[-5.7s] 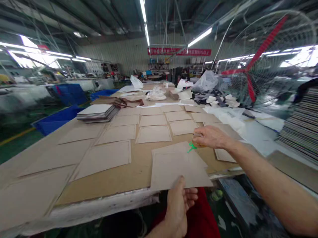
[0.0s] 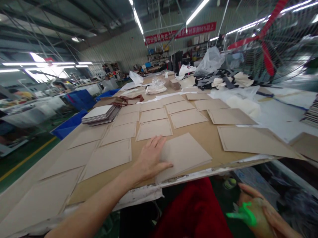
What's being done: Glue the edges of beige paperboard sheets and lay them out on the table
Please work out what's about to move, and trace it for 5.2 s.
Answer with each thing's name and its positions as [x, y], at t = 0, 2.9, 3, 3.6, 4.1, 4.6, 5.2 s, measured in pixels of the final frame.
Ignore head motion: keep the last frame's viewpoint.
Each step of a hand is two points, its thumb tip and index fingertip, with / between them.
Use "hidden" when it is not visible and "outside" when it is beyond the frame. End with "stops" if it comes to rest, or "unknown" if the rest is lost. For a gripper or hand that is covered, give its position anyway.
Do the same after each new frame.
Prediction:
glue bottle with green nozzle: hidden [252, 200] [233, 185] [165, 169] [159, 173] [155, 170] [158, 151]
beige paperboard sheet: [181, 155] [175, 172] [175, 171] [177, 169] [178, 168] [178, 168] [178, 165]
thin stack of beige paperboard sheets: [184, 162] [200, 160] [200, 160] hidden hidden hidden hidden
left hand: [170, 166]/[166, 141] [173, 186]/[183, 190] [174, 185]/[184, 188] [173, 176]/[190, 186] [176, 175]/[190, 186] [176, 174]/[189, 188] [174, 174]/[190, 188]

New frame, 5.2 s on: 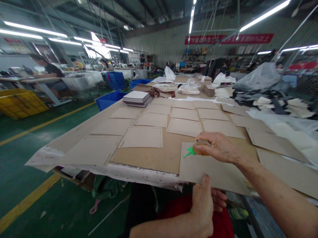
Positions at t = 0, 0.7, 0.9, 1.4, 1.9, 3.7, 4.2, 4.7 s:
glue bottle with green nozzle: [200, 147] [204, 135] [211, 136] [218, 141] [216, 140] [290, 191] [296, 195] [305, 204]
left hand: [206, 174]/[221, 194] [207, 173]/[223, 197] [207, 174]/[222, 197] [208, 173]/[222, 196] [209, 174]/[221, 195] [213, 175]/[220, 194] stops
right hand: [197, 146]/[199, 149] [201, 135]/[204, 137] [207, 135]/[209, 138] [215, 140]/[219, 141] [216, 140]/[219, 140] [282, 189]/[283, 192] [283, 189]/[280, 192] [291, 198]/[288, 199]

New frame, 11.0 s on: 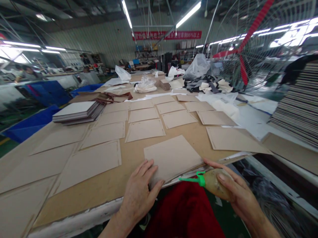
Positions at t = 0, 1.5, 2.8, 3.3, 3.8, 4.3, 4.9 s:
glue bottle with green nozzle: [217, 183] [232, 186] hidden hidden [229, 169] [188, 158] [160, 174]
beige paperboard sheet: [173, 158] [180, 160] [154, 136] [150, 143] [180, 170] [180, 165] [184, 164]
thin stack of beige paperboard sheets: [175, 164] [180, 165] [167, 147] stops
left hand: [160, 180]/[157, 167] [163, 184]/[158, 166] [134, 149]/[140, 145] [146, 159]/[142, 153] [177, 187]/[178, 183] [174, 178]/[188, 177] [176, 171]/[187, 175]
right hand: [220, 173]/[209, 162] [238, 175]/[221, 165] unknown

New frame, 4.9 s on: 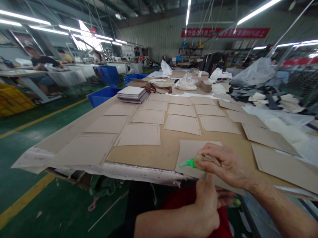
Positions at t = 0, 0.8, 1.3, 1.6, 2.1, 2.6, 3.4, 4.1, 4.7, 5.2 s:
glue bottle with green nozzle: [205, 163] [200, 159] [199, 146] [199, 133] [199, 137] [200, 137] [207, 134] [244, 142] [240, 144] [276, 179]
beige paperboard sheet: [209, 169] [209, 168] [208, 167] [208, 165] [208, 166] [208, 166] [207, 165] stops
left hand: [210, 169]/[219, 178] [208, 173]/[215, 179] [206, 175]/[215, 179] [205, 174]/[214, 178] [206, 174]/[214, 179] [206, 173]/[214, 178] [208, 172]/[215, 178] [212, 171]/[219, 179] stops
right hand: [201, 161]/[199, 162] [194, 157]/[197, 162] [195, 145]/[198, 150] [196, 133]/[199, 137] [195, 137]/[198, 141] [196, 137]/[198, 141] [204, 133]/[206, 136] [239, 140]/[245, 142] [236, 142]/[241, 145] [265, 172]/[268, 177]

